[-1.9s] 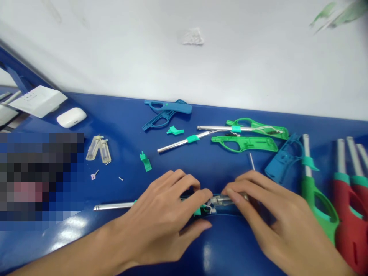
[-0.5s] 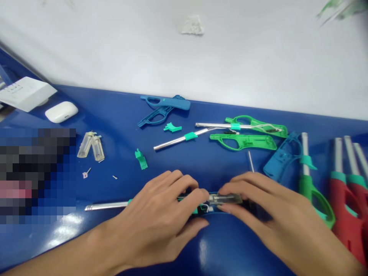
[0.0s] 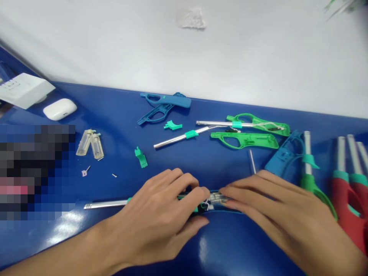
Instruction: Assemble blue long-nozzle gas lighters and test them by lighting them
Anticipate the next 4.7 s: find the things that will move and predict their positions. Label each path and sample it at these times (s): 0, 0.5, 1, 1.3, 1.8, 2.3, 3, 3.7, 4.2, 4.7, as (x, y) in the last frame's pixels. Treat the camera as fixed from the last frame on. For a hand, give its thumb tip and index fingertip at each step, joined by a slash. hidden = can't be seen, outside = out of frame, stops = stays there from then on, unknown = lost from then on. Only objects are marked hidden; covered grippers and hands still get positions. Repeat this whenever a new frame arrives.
blue long-nozzle lighter body: (197, 206) (197, 206) (197, 206) (197, 206) (195, 203) (195, 204) (195, 205) (186, 203) stops
left hand: (204, 214)/(205, 202) (204, 213)/(204, 204) (205, 214)/(205, 203) (204, 214)/(206, 202) (206, 215)/(210, 203) (204, 217)/(211, 196) (210, 228)/(211, 193) (129, 119)/(140, 119) (145, 131)/(154, 132) (157, 145)/(167, 142)
right hand: (240, 207)/(222, 202) (239, 200)/(222, 199) (236, 200)/(221, 199) (237, 200)/(219, 201) (236, 198)/(220, 200) (236, 196)/(219, 204) (243, 186)/(234, 182) (261, 173)/(274, 164) (254, 155)/(257, 142) (263, 140)/(264, 128)

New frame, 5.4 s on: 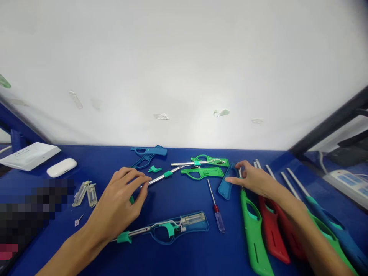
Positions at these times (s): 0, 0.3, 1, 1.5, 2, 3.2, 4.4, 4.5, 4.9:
blue long-nozzle lighter body: (167, 228) (167, 228) (167, 228) (167, 228) (167, 228) (163, 235) (168, 240) stops
blue lighter casing half: (228, 183) (228, 185) (231, 185) (228, 176) (203, 189) (176, 228) (180, 227) stops
left hand: (147, 182)/(152, 181) (147, 182)/(154, 182) (149, 189)/(159, 188) (151, 191)/(160, 190) (152, 195)/(159, 194) (155, 239)/(157, 226) (151, 227)/(158, 234) (151, 226)/(158, 232) (149, 234)/(158, 232)
right hand: (232, 175)/(236, 170) (230, 177)/(233, 174) (228, 180)/(234, 183) (226, 176)/(234, 177) (206, 199)/(218, 200) (182, 241)/(175, 221) (189, 237)/(180, 218) (191, 237)/(179, 215) (187, 235)/(179, 216)

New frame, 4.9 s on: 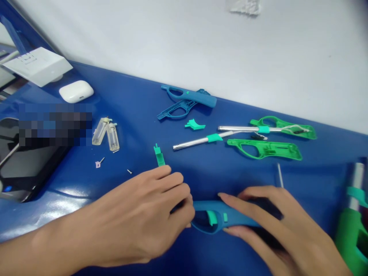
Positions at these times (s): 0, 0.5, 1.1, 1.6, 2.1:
blue long-nozzle lighter body: (201, 218) (203, 219) (207, 221) (209, 225) (208, 222)
blue lighter casing half: (226, 215) (229, 221) (229, 234) (230, 241) (229, 235)
left hand: (182, 211)/(191, 208) (188, 214)/(191, 210) (196, 229)/(200, 221) (200, 230)/(203, 220) (199, 229)/(196, 221)
right hand: (231, 225)/(221, 197) (233, 228)/(232, 199) (231, 238)/(229, 218) unknown

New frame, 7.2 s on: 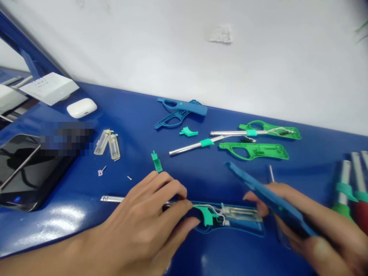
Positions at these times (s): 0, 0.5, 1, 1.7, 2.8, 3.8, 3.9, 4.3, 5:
left hand: (191, 211)/(192, 211) (192, 235)/(194, 205) (158, 212)/(182, 213) (163, 209)/(183, 206) (161, 207)/(184, 199) (168, 206)/(185, 198) (169, 205)/(185, 198) (159, 206)/(185, 200) (166, 206)/(186, 199)

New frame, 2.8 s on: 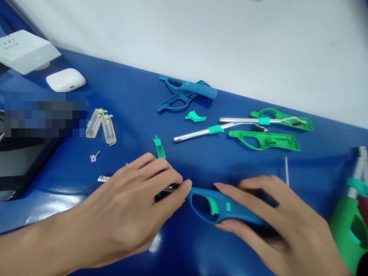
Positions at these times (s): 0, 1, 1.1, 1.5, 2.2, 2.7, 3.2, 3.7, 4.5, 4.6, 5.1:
blue long-nozzle lighter body: (202, 204) (203, 204) (202, 203) (203, 206) (203, 205) (204, 205) (205, 203) (204, 203) (206, 210) (206, 213) (202, 218)
blue lighter casing half: (229, 208) (229, 207) (229, 206) (229, 209) (229, 208) (230, 208) (230, 205) (230, 206) (233, 215) (232, 220) (224, 228)
left hand: (163, 197)/(190, 189) (171, 195)/(191, 187) (173, 195)/(190, 187) (161, 195)/(191, 189) (170, 196)/(192, 189) (163, 195)/(193, 187) (175, 197)/(194, 193) (182, 202)/(196, 191) (187, 214)/(200, 193) (193, 225)/(203, 192) (181, 224)/(192, 208)
right hand: (226, 216)/(219, 189) (228, 218)/(219, 186) (227, 218)/(218, 186) (229, 219)/(220, 188) (229, 216)/(222, 187) (232, 215)/(223, 185) (227, 200)/(217, 175) (232, 213)/(222, 181) (232, 221)/(234, 198) (238, 222)/(237, 208) (254, 248)/(231, 237)

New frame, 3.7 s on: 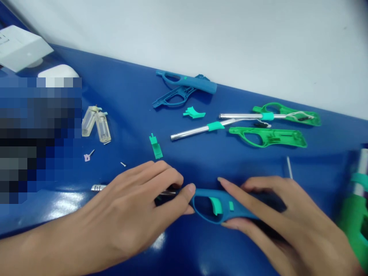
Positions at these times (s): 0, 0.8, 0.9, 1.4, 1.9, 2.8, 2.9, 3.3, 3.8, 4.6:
blue long-nozzle lighter body: (204, 204) (206, 212) (206, 215) (201, 220) (203, 225) (213, 186) (213, 200) (213, 215) (210, 207) (214, 224)
blue lighter casing half: (231, 207) (234, 217) (233, 223) (225, 230) (225, 234) (240, 194) (241, 210) (239, 227) (246, 218) (248, 239)
left hand: (180, 204)/(195, 191) (186, 216)/(199, 194) (191, 228)/(202, 192) (179, 226)/(191, 209) (183, 224)/(193, 214) (175, 183)/(185, 176) (180, 197)/(190, 186) (175, 220)/(192, 205) (166, 202)/(186, 201) (180, 213)/(198, 207)
right hand: (233, 214)/(222, 181) (233, 223)/(235, 198) (240, 224)/(239, 209) (258, 252)/(232, 239) (240, 242)/(223, 223) (267, 211)/(253, 190) (258, 218)/(245, 189) unknown

